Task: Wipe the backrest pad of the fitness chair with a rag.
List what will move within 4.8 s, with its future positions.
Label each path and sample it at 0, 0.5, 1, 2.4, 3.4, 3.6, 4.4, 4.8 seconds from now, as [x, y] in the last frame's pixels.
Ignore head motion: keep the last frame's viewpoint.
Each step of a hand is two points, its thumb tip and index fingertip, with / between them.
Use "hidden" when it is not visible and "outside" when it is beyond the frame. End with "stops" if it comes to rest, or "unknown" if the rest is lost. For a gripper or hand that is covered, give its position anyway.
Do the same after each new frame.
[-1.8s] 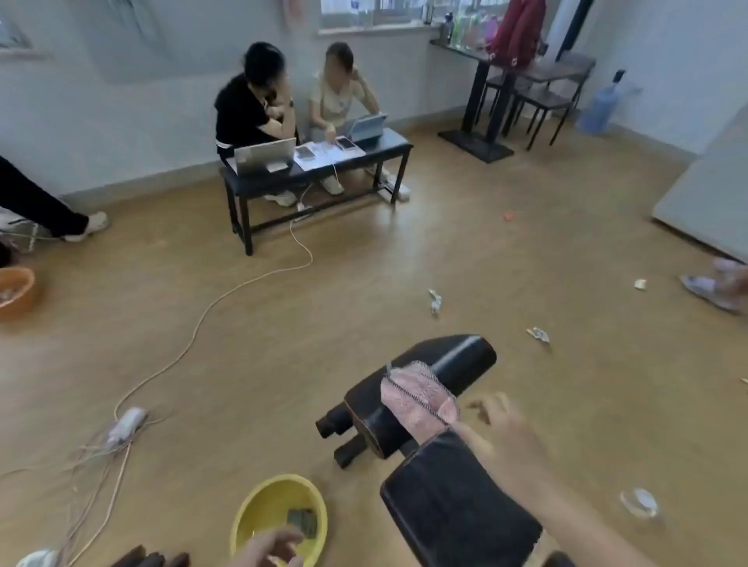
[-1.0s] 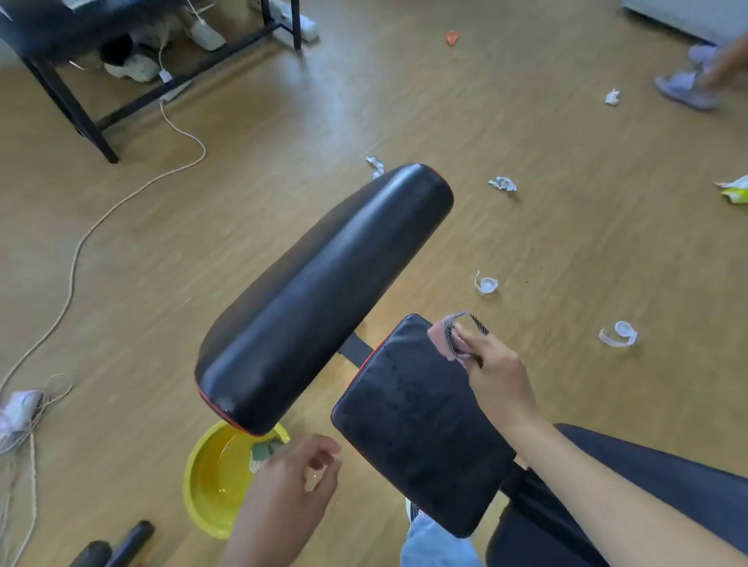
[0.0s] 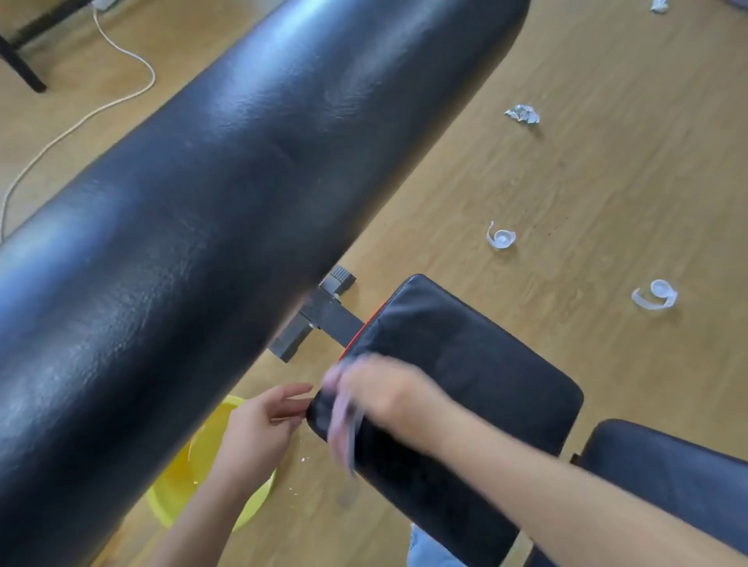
pink rag with dark trim: [342, 409] [414, 297] [355, 495] [521, 512] [288, 408] [338, 351] [569, 391] [539, 496]
left hand: [289, 423]/[313, 394] [293, 419]/[321, 398] [323, 412]/[323, 401] [326, 409]/[325, 398] [273, 422]/[273, 412] [322, 419]/[316, 400] [331, 413]/[329, 402] [332, 413]/[330, 398]
right hand: [364, 381]/[349, 389] [434, 303]/[415, 300] [388, 478]/[380, 488] [548, 471]/[528, 474] [309, 384]/[307, 379] [357, 341]/[356, 331] [595, 402]/[581, 410] [533, 499]/[536, 537]

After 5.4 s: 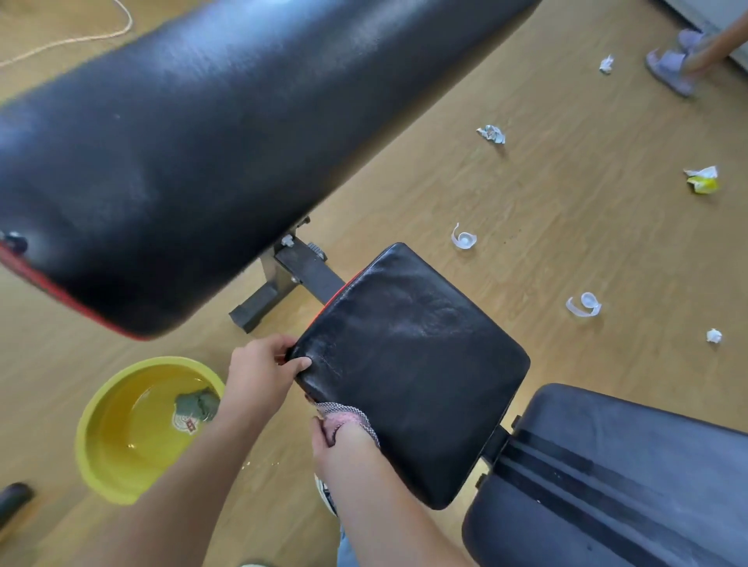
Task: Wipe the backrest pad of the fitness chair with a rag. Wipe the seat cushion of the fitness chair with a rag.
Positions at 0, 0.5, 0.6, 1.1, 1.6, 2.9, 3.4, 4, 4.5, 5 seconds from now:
pink rag with dark trim: [344, 421] [225, 444] [141, 514] outside outside outside outside outside outside outside
left hand: [306, 359]/[307, 350] [165, 447]/[164, 411] [60, 564]/[49, 529] outside outside outside outside outside outside outside
right hand: [319, 411]/[331, 422] [231, 445]/[235, 463] [159, 513]/[157, 531] outside outside outside outside outside outside outside

